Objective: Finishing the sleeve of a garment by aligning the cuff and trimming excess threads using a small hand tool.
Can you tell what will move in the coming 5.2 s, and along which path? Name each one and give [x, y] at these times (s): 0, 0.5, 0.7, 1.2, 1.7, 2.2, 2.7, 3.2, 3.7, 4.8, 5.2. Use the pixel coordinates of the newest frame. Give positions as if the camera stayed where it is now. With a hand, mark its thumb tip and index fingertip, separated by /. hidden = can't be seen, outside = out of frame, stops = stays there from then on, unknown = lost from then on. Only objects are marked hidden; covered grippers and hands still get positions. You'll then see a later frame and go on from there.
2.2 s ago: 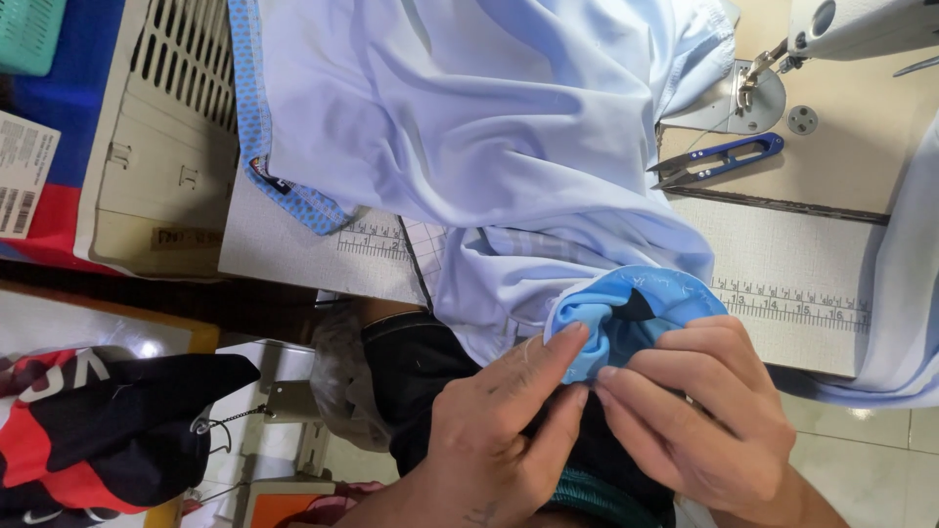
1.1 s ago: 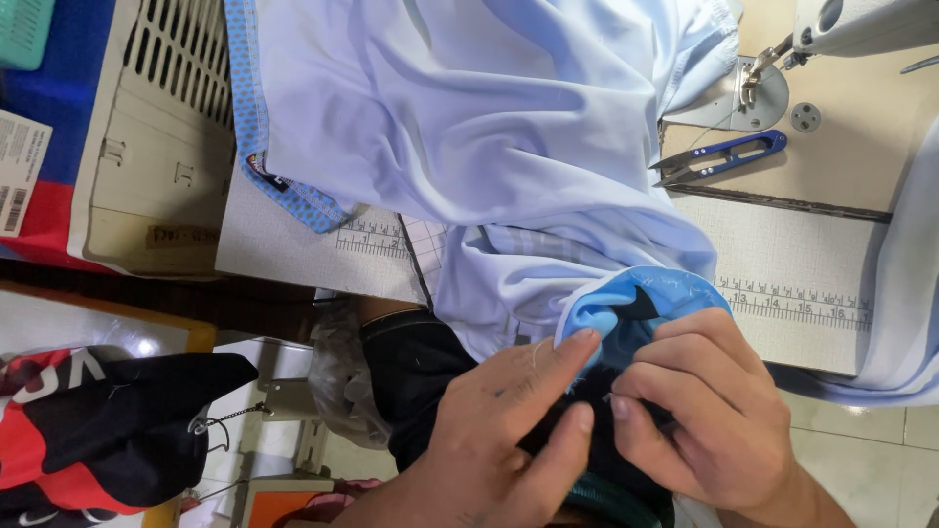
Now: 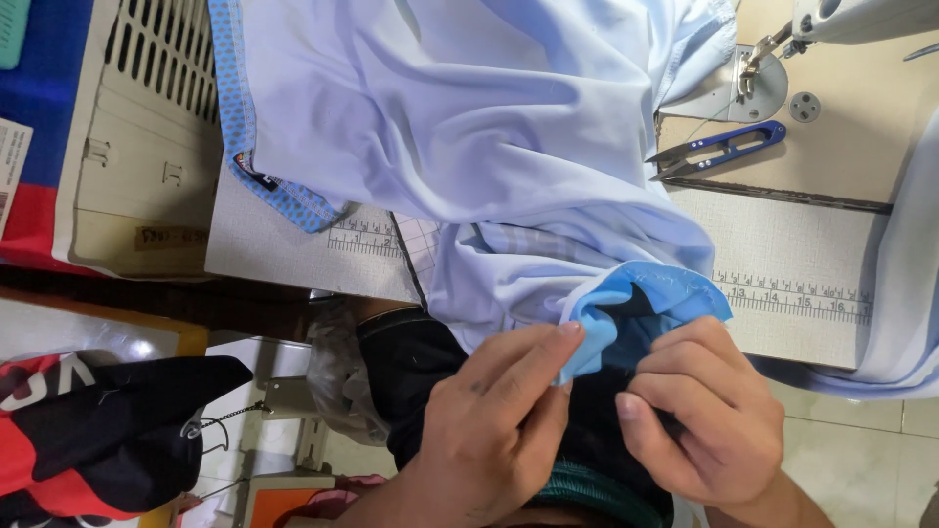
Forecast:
left hand: [557, 373]/[573, 330] [575, 396]/[569, 342] [576, 394]/[570, 339] [578, 393]/[564, 330] [579, 384]/[556, 319] [580, 381]/[551, 315] [581, 368]/[551, 295] [583, 362]/[556, 293] [579, 358]/[549, 288] [578, 358]/[547, 286] [562, 345]/[526, 277]
right hand: [618, 389]/[626, 395] [588, 406]/[604, 395] [597, 407]/[611, 402] [601, 402]/[610, 395] [610, 409]/[616, 400] [600, 402]/[613, 393] [589, 401]/[605, 383] [590, 398]/[608, 379] [592, 399]/[604, 386] [578, 381]/[589, 366] [591, 386]/[597, 393]

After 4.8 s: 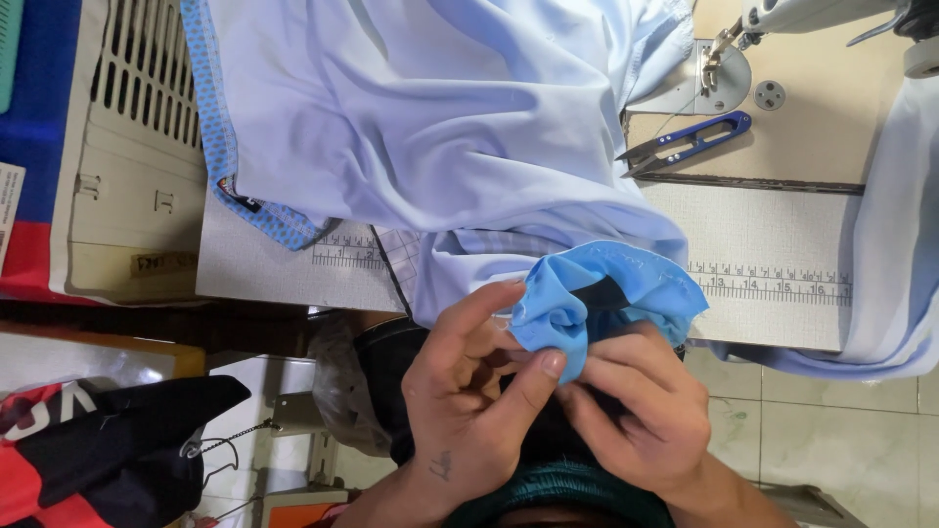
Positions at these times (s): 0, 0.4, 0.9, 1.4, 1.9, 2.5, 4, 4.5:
left hand: [555, 356]/[520, 287] [539, 344]/[500, 280] [526, 343]/[487, 279] [525, 343]/[480, 277] [536, 374]/[540, 356] [528, 362]/[529, 386] [552, 408]/[563, 399] [548, 394]/[560, 389]
right hand: [561, 379]/[571, 363] [575, 383]/[581, 389] [558, 374]/[560, 375] [554, 367]/[556, 372] [556, 375]/[560, 377] [552, 375]/[558, 372] [581, 355]/[546, 315] [569, 401]/[573, 381]

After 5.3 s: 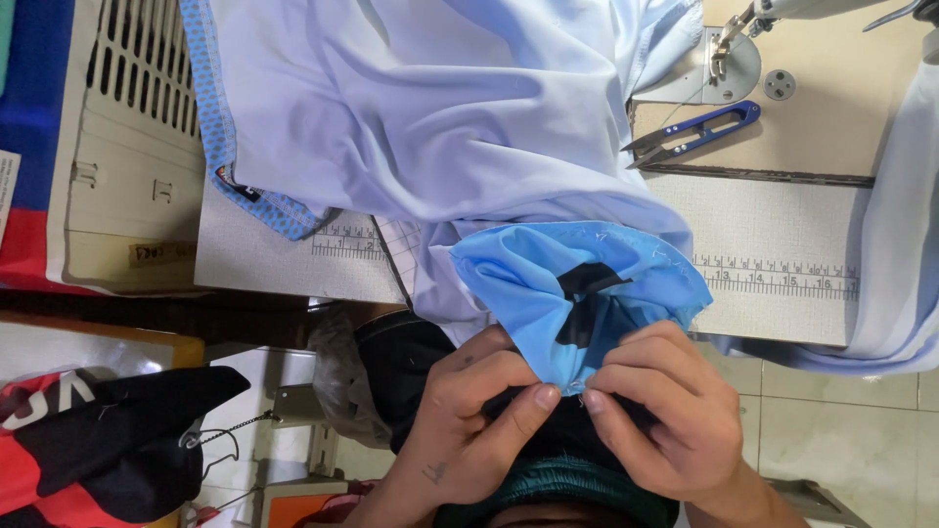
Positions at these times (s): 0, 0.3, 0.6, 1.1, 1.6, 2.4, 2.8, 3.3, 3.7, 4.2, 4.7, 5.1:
left hand: [551, 388]/[562, 379] [554, 390]/[564, 383] [551, 390]/[563, 381] [553, 372]/[566, 362] [551, 376]/[567, 362] [545, 370]/[552, 363] [562, 367]/[570, 363] [578, 372]/[579, 368] [577, 372]/[582, 367] [573, 369]/[578, 367] [572, 368]/[577, 364] [567, 364]/[571, 359]
right hand: [587, 392]/[591, 381] [578, 386]/[583, 378] [576, 393]/[587, 372] [572, 383]/[583, 376] [583, 380]/[591, 368] [579, 374]/[591, 369] [610, 375]/[613, 360] [586, 377]/[595, 367] [589, 379]/[601, 362] [590, 377]/[605, 368] [592, 376]/[606, 363] [597, 373]/[610, 366]

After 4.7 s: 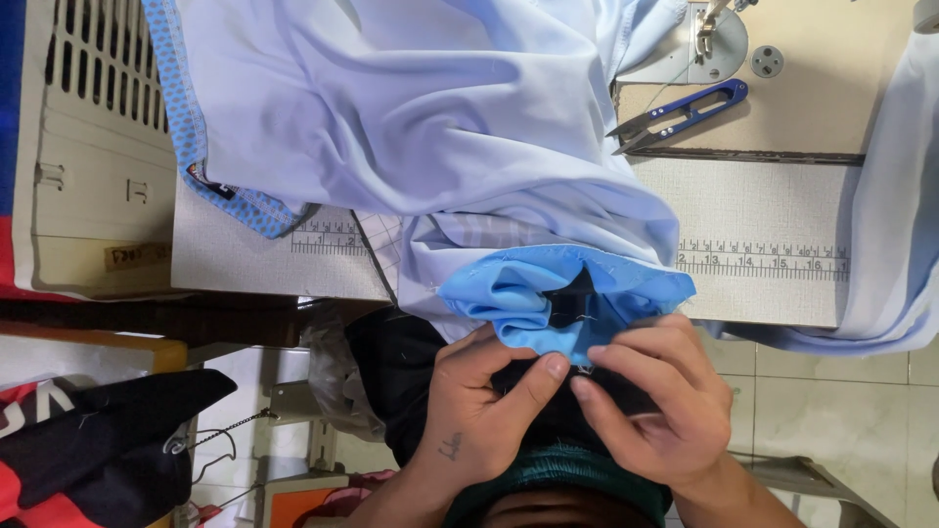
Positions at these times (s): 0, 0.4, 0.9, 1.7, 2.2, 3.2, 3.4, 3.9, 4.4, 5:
left hand: [561, 361]/[565, 356] [555, 357]/[559, 352] [536, 345]/[539, 357] [586, 369]/[589, 365] [577, 371]/[581, 364] [579, 352]/[583, 357] [588, 365]/[600, 358] [582, 364]/[596, 370] [582, 367]/[593, 371] [578, 370]/[578, 398]
right hand: [581, 368]/[595, 355] [587, 365]/[599, 358] [599, 353]/[605, 354] [600, 372]/[609, 350] [594, 372]/[608, 355] [617, 363]/[617, 345] [603, 376]/[613, 352] [611, 368]/[629, 358] [601, 366]/[613, 360] [602, 371]/[605, 364]

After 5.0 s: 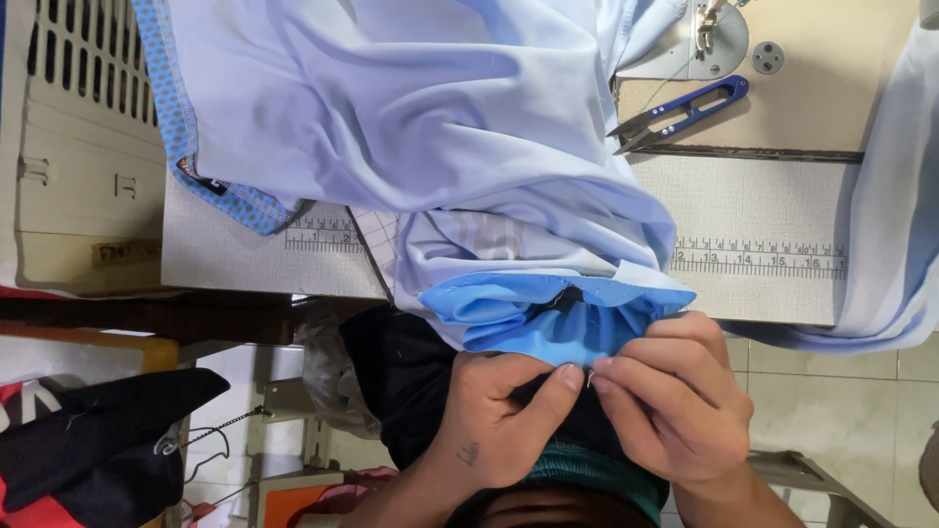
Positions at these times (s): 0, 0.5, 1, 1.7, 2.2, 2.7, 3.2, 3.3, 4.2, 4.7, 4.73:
left hand: [578, 368]/[577, 396] [564, 357]/[560, 389] [519, 359]/[500, 396] [473, 332]/[493, 320] [509, 364]/[533, 364] [517, 362]/[533, 372] [537, 367]/[554, 369] [540, 366]/[555, 375] [544, 364]/[562, 375] [541, 364]/[552, 386] [540, 364]/[548, 387]
right hand: [601, 368]/[604, 361] [596, 379]/[628, 367] [639, 325]/[637, 300] [676, 249]/[688, 233] [607, 352]/[617, 349] [610, 381]/[619, 376] [603, 378]/[614, 371] [604, 386]/[623, 374] [608, 367]/[615, 355] [607, 368]/[619, 360] [608, 369]/[619, 362]

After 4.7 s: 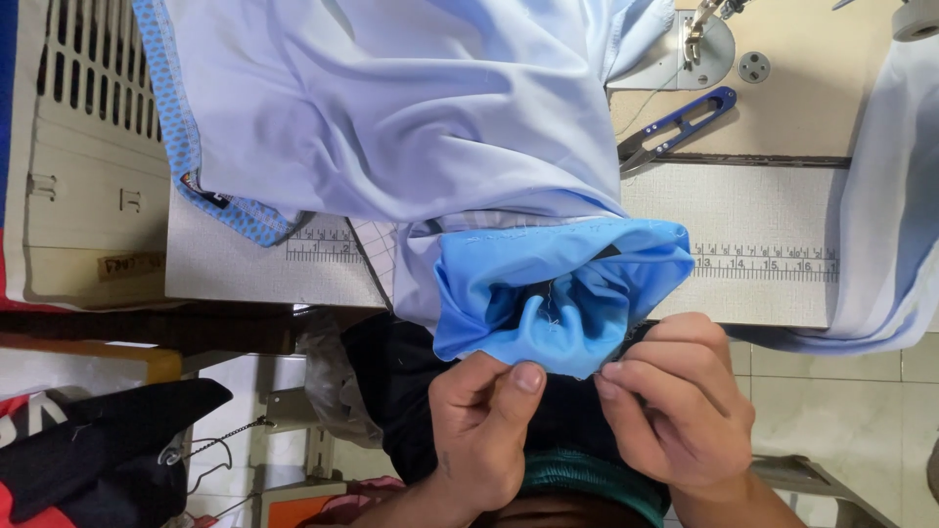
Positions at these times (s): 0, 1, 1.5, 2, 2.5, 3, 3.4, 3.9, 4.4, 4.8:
left hand: [535, 369]/[544, 392] [533, 371]/[554, 360] [528, 368]/[546, 374] [520, 364]/[540, 352] [518, 364]/[537, 359] [514, 363]/[533, 367] [506, 364]/[523, 380] [505, 364]/[512, 387] [483, 355]/[497, 381] [513, 369]/[510, 334]
right hand: [602, 373]/[612, 366] [603, 374]/[618, 360] [608, 380]/[625, 361] [605, 382]/[622, 358] [606, 374]/[622, 360] [606, 370]/[613, 365] [598, 356]/[607, 354] [588, 352]/[597, 349] [617, 371]/[622, 376] [578, 345]/[585, 338]

